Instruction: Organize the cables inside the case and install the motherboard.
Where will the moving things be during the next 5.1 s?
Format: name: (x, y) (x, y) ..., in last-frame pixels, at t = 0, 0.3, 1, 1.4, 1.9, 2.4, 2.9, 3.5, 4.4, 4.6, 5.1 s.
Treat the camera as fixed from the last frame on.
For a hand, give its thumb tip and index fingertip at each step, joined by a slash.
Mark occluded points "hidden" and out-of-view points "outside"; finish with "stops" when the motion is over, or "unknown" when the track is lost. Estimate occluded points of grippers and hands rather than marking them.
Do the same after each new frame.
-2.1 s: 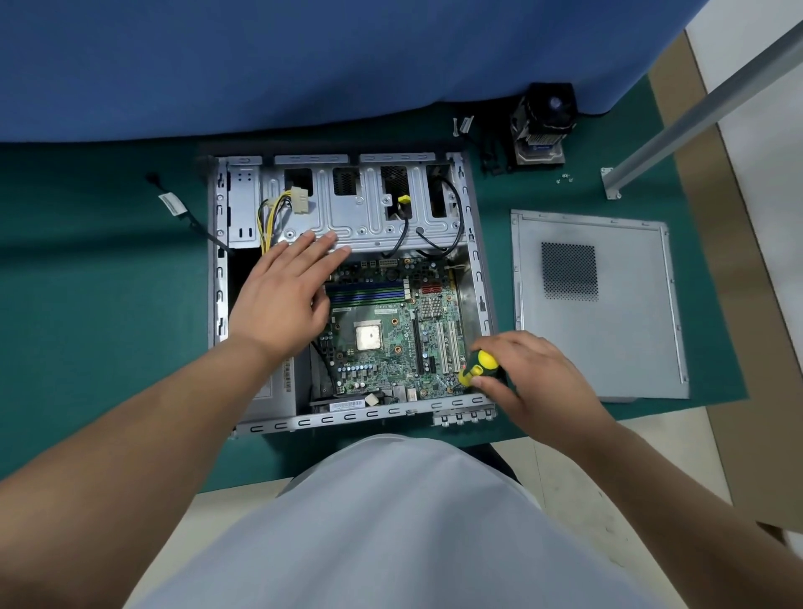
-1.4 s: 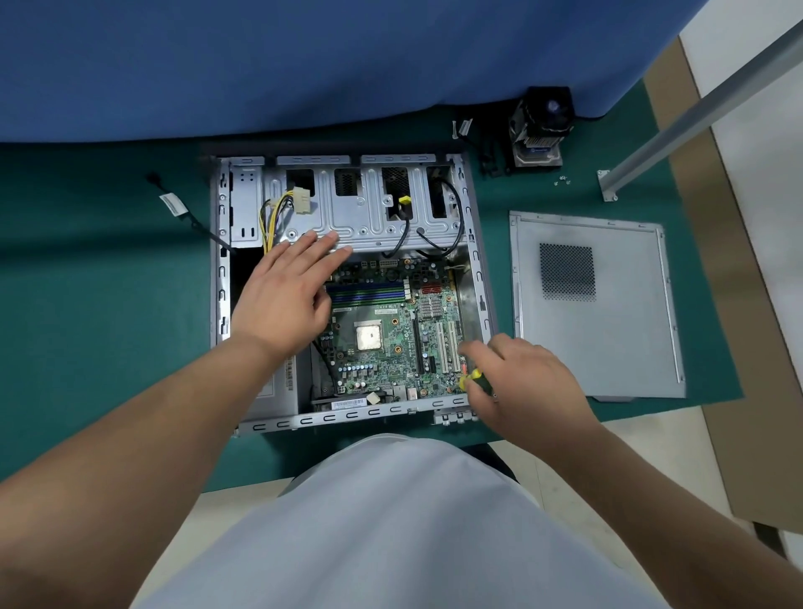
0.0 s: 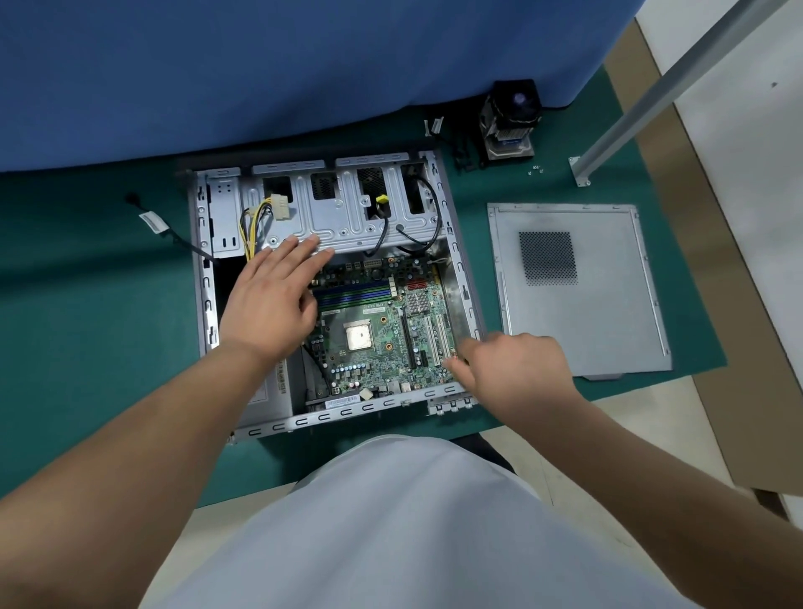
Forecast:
yellow and green screwdriver: (460, 367) (460, 367) (462, 369) (465, 367) (462, 371) (463, 370) (463, 368) (445, 322) (434, 230) (430, 236) (421, 239)
left hand: (306, 290)/(322, 245) (305, 290)/(322, 246) (306, 291)/(323, 245) (305, 291)/(322, 244) (305, 291)/(322, 245) (306, 291)/(323, 246) (305, 291)/(322, 246) (383, 330)/(389, 304) (289, 331)/(300, 308) (293, 327)/(299, 327) (310, 379)/(308, 375)
right hand: (453, 352)/(472, 351) (477, 380)/(463, 354) (460, 366)/(472, 342) (452, 365)/(470, 337) (463, 372)/(460, 349) (476, 373)/(462, 348) (456, 363)/(478, 353) (465, 330)/(479, 320) (447, 260)/(452, 243) (448, 268)/(447, 243) (443, 268)/(442, 249)

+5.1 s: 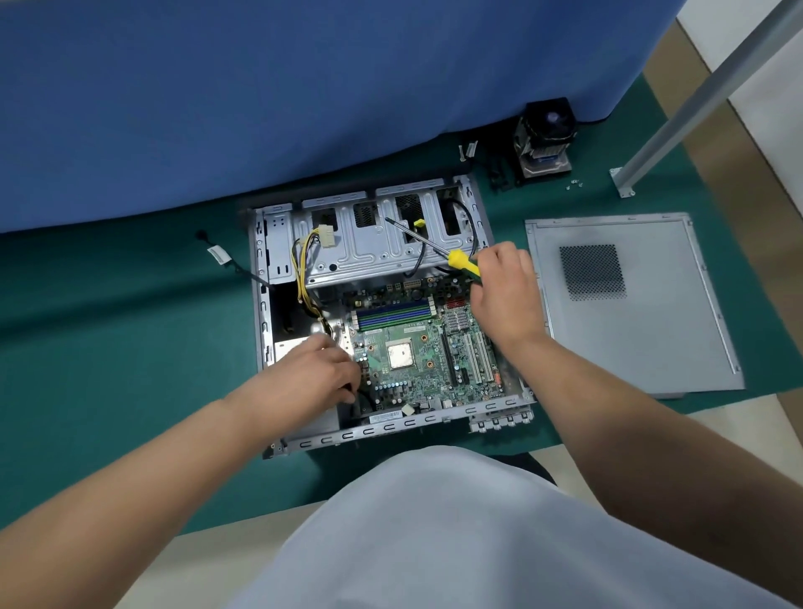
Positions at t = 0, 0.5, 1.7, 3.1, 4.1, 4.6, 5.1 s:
yellow and green screwdriver: (458, 259) (456, 260) (457, 259) (525, 209) (494, 196) (518, 205) (435, 267)
left hand: (355, 394)/(353, 390) (356, 414)/(352, 423) (369, 413)/(371, 405) (396, 214)/(392, 181) (389, 216)/(391, 184) (413, 226)/(409, 205) (391, 300)/(391, 292)
right hand: (481, 286)/(479, 267) (480, 285)/(479, 266) (479, 283)/(478, 263) (507, 216)/(507, 227) (491, 207)/(493, 217) (472, 231)/(476, 226) (392, 294)/(399, 283)

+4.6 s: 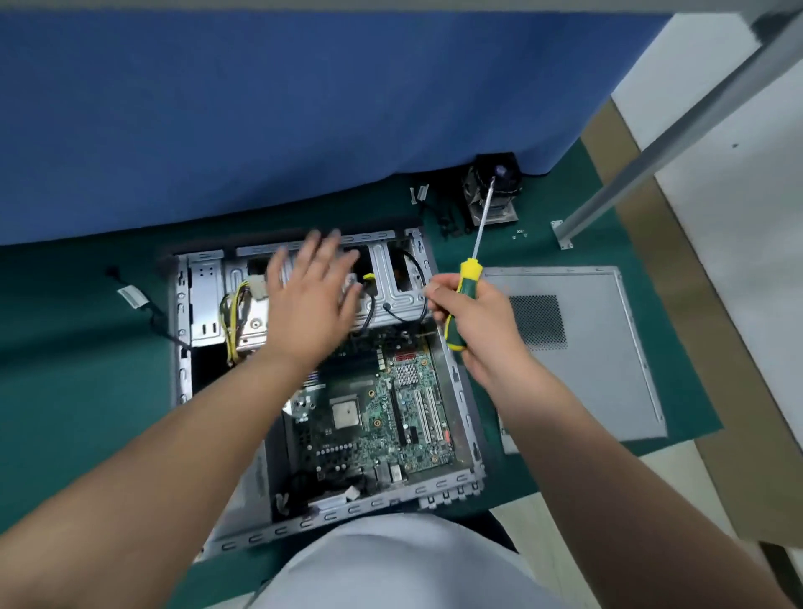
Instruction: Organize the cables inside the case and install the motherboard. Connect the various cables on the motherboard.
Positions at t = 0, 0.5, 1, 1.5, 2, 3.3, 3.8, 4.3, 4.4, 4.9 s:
yellow and green screwdriver: (470, 270) (385, 335) (367, 316) (356, 280) (350, 283) stops
small metal screw: hidden (339, 362) (290, 372) (291, 366) (292, 367) (299, 402) (316, 384) hidden hidden hidden
left hand: (363, 287)/(359, 260) (336, 374)/(336, 365) (283, 374)/(287, 375) (284, 370)/(282, 379) (288, 371)/(286, 376) (289, 401)/(301, 403) (243, 373)/(253, 328) (236, 377)/(258, 326) (236, 376)/(258, 325) (239, 371)/(260, 326)
right hand: (425, 295)/(429, 290) (337, 365)/(346, 352) (342, 329)/(352, 332) (361, 288)/(360, 270) (360, 296)/(358, 268) (306, 397)/(302, 397) (317, 382)/(314, 387) (297, 335)/(292, 321) (297, 339)/(289, 332) (289, 342)/(291, 338)

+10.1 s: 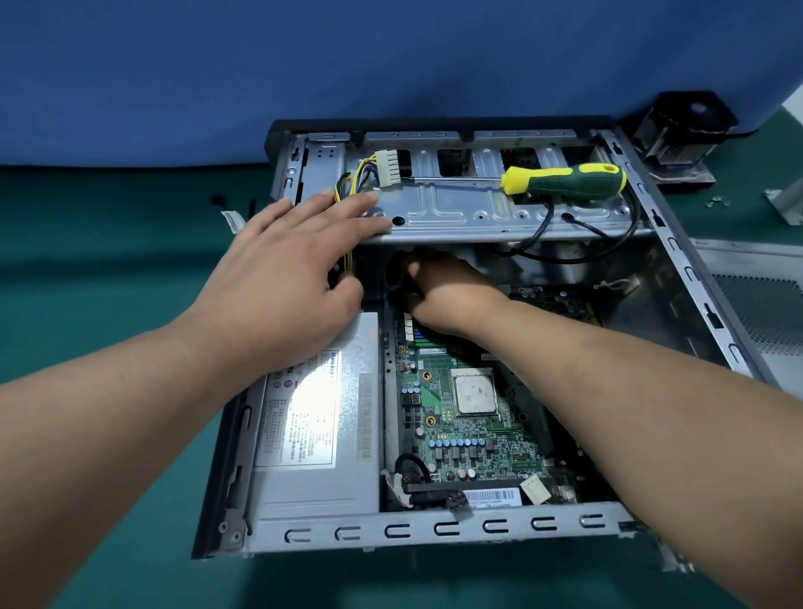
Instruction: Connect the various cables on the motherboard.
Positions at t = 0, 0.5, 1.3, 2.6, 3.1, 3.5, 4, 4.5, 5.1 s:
yellow and green screwdriver: (514, 181) (514, 181) (508, 173) (488, 204) (456, 236) (438, 261) (434, 256) stops
left hand: (348, 272)/(389, 210) (349, 272)/(388, 209) (346, 276)/(389, 213) (363, 251)/(363, 273) (360, 253)/(380, 200) (353, 252)/(381, 202) stops
right hand: (398, 292)/(399, 279) (406, 289)/(402, 282) (516, 182)/(501, 175) (522, 178)/(553, 146) (455, 244)/(472, 176) (439, 268)/(449, 224) (438, 263)/(447, 222) (432, 262)/(442, 220) (429, 235)/(455, 221)

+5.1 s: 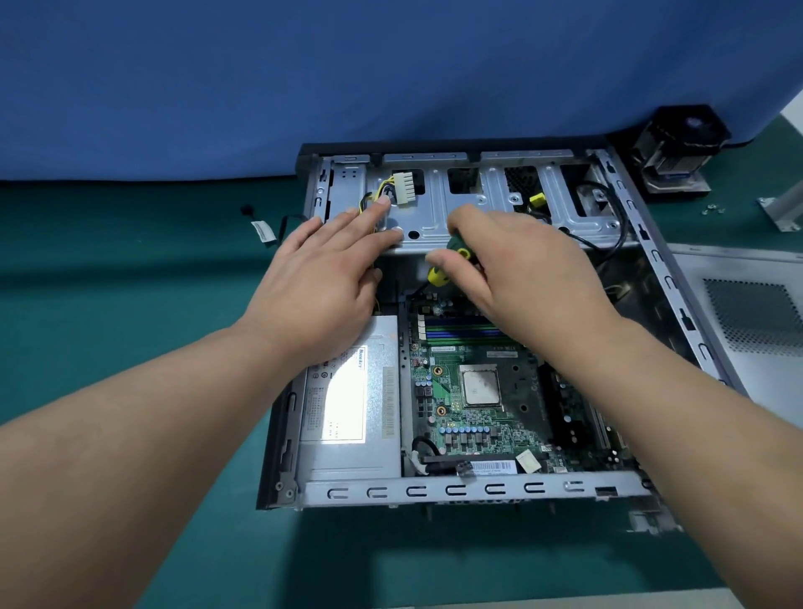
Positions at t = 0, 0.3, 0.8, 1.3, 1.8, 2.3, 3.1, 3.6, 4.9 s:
yellow and green screwdriver: (442, 271) (438, 269) (432, 270) (438, 272) (425, 273) (430, 273) (430, 275) (419, 278) (582, 317)
left hand: (372, 264)/(398, 220) (372, 265)/(398, 219) (370, 265)/(397, 220) (370, 266)/(399, 219) (369, 266)/(397, 220) (368, 268)/(398, 219) (367, 270)/(396, 221) (365, 270)/(397, 221) (362, 277)/(397, 228)
right hand: (440, 251)/(463, 237) (436, 249)/(454, 225) (422, 244)/(459, 231) (443, 250)/(460, 231) (409, 246)/(422, 226) (407, 240)/(449, 221) (414, 254)/(443, 232) (407, 256)/(426, 229) (608, 293)/(611, 294)

